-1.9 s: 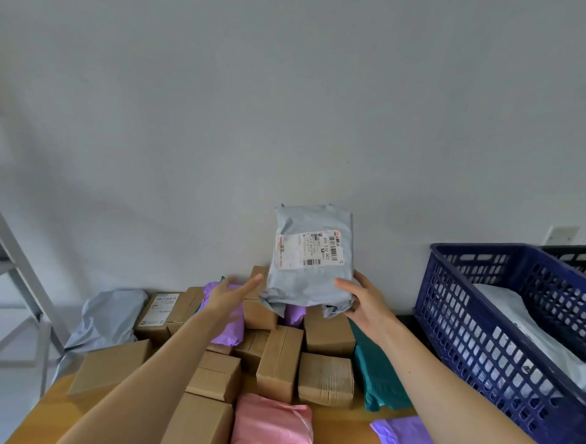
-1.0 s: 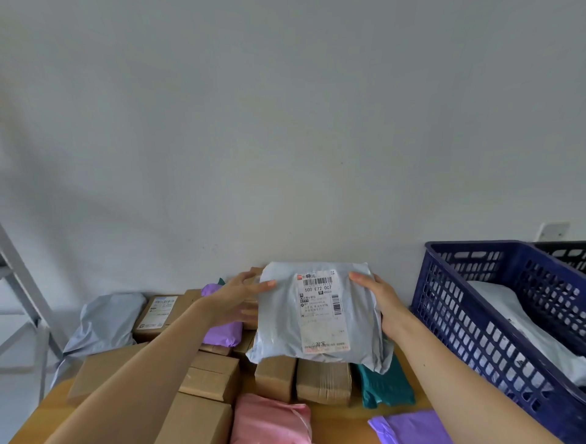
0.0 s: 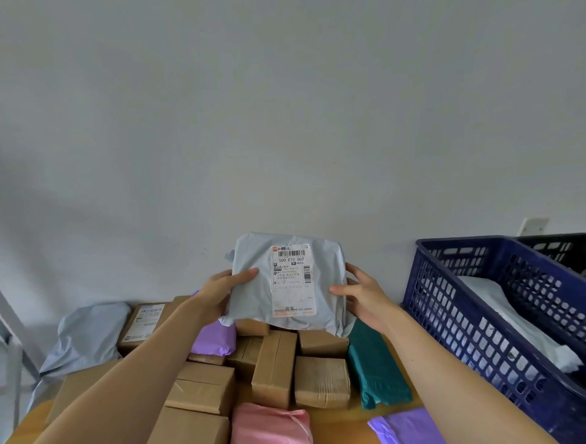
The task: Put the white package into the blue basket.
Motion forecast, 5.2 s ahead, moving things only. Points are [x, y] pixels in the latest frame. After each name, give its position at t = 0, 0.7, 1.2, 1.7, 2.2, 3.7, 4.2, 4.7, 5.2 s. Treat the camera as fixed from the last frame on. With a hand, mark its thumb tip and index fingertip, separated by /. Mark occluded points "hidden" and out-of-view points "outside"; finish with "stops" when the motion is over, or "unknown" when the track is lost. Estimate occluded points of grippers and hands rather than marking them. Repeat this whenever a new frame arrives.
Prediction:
white plastic mailer package: [288, 283] [357, 273] [497, 305] outside outside [487, 289] [483, 291] [483, 290] [492, 290]
left hand: [257, 273]/[255, 277] [324, 261]/[318, 265] [461, 289]/[426, 284] outside/[544, 322] outside/[566, 288] [466, 290]/[452, 289] [465, 288]/[446, 290] [467, 289]/[449, 291] [462, 267]/[449, 262]
right hand: [326, 293]/[333, 265] [396, 290]/[406, 261] [557, 327]/[555, 289] outside outside [506, 288]/[503, 275] [496, 287]/[489, 277] [497, 286]/[490, 275] [483, 262]/[474, 252]

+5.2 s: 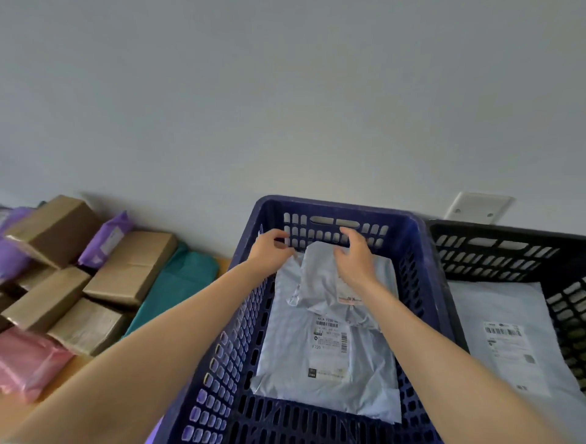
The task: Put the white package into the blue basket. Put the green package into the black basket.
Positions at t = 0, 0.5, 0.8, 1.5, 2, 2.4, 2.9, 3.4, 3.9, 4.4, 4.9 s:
green plastic mailer package: [174, 286] [174, 286] [174, 286] [174, 286] [174, 286] [174, 286] [177, 308] [183, 305] [204, 308] [179, 275] [70, 231]
left hand: [292, 248]/[289, 235] [206, 222]/[211, 205] [92, 256]/[102, 237] outside/[9, 336] [77, 337]/[94, 324] [117, 325]/[129, 329] [140, 324]/[149, 316] [158, 321]/[157, 309] [157, 324]/[177, 313] [127, 286]/[140, 276] outside/[24, 240]
right hand: [338, 245]/[342, 227] [271, 239]/[272, 220] [193, 269]/[202, 243] [96, 368]/[118, 340] [145, 350]/[164, 332] [150, 339]/[186, 318] [160, 317]/[193, 314] [164, 314]/[187, 318] [205, 324]/[204, 327] [172, 292]/[162, 290] [32, 244]/[33, 243]

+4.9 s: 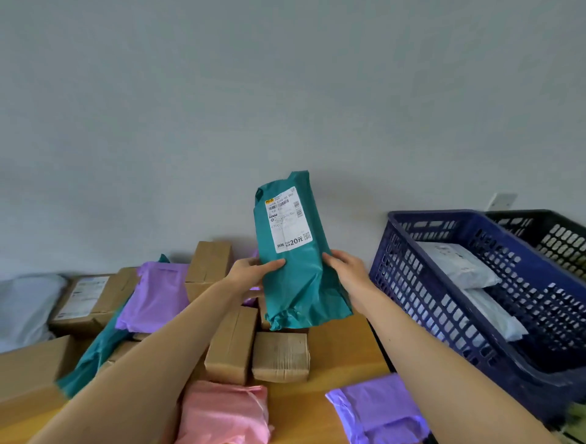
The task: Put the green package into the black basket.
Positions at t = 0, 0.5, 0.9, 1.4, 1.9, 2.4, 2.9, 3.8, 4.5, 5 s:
green plastic mailer package: [297, 252] [207, 246] [171, 265] [231, 286] [428, 346] outside outside outside outside [577, 273]
left hand: [285, 262]/[274, 263] [193, 263]/[177, 251] [150, 291]/[137, 266] [210, 313]/[200, 290] [418, 373]/[381, 340] outside outside outside outside [578, 274]/[536, 266]
right hand: [322, 254]/[319, 254] [223, 268]/[232, 248] [185, 296]/[220, 256] [251, 323]/[284, 281] [459, 388]/[475, 345] outside outside outside outside outside/[579, 266]

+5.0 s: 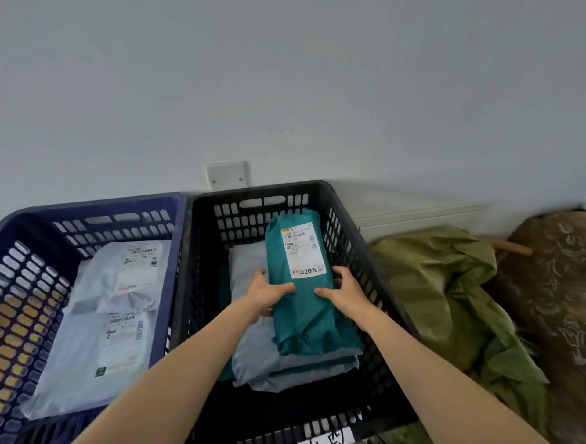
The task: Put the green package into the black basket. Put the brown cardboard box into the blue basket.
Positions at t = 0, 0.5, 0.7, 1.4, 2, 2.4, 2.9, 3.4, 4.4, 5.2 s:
green plastic mailer package: [306, 283] [309, 279] [309, 280] [310, 283] [309, 283] [312, 294] [312, 294] [312, 294] hidden hidden
left hand: [295, 287]/[267, 272] [305, 285]/[282, 260] [306, 285]/[283, 258] [308, 284]/[288, 261] [284, 273]/[275, 251] [238, 275]/[234, 243] [69, 402]/[72, 338] outside outside outside
right hand: [314, 289]/[330, 267] [317, 289]/[328, 265] [315, 285]/[324, 253] [307, 287]/[318, 257] [306, 273]/[314, 243] [287, 275]/[297, 239] [204, 378]/[220, 317] outside outside outside

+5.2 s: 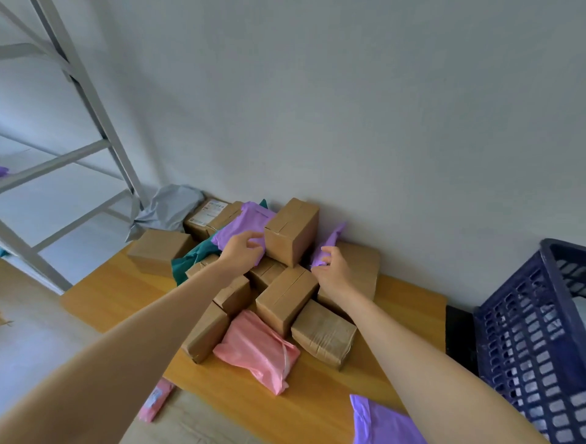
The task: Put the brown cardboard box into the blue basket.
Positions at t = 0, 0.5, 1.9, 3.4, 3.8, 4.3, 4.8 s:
small brown cardboard box: [291, 232] [291, 232] [294, 218] [275, 208] [246, 240] [231, 251] [265, 198]
left hand: [257, 248]/[262, 235] [259, 220]/[268, 213] [283, 209]/[279, 193] [254, 206]/[257, 185] [229, 228]/[265, 208] [215, 234]/[247, 228] [240, 188]/[256, 200]
right hand: [314, 268]/[320, 248] [296, 233]/[310, 224] [300, 207]/[316, 214] [262, 204]/[289, 205] [240, 235]/[269, 218] [241, 239]/[263, 220] [254, 197]/[281, 190]

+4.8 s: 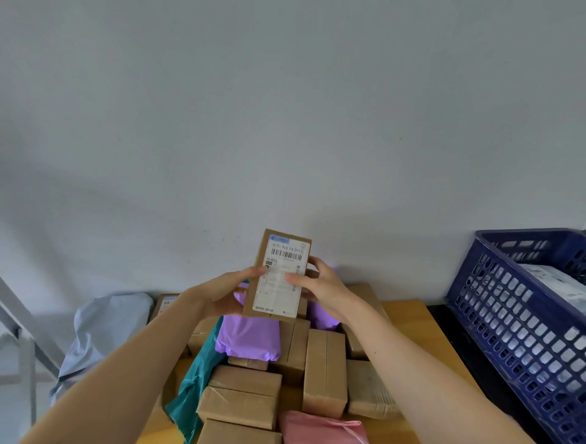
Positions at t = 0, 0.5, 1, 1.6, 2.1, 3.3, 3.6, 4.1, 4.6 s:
small brown cardboard box: [279, 275] [284, 261] [322, 261] [477, 307] outside outside outside outside outside
left hand: [271, 275]/[271, 281] [270, 264]/[269, 258] [309, 264]/[306, 253] [465, 309]/[449, 294] outside outside outside outside outside
right hand: [283, 279]/[294, 260] [291, 272]/[299, 250] [327, 278]/[339, 255] [482, 341]/[495, 298] outside outside outside outside outside

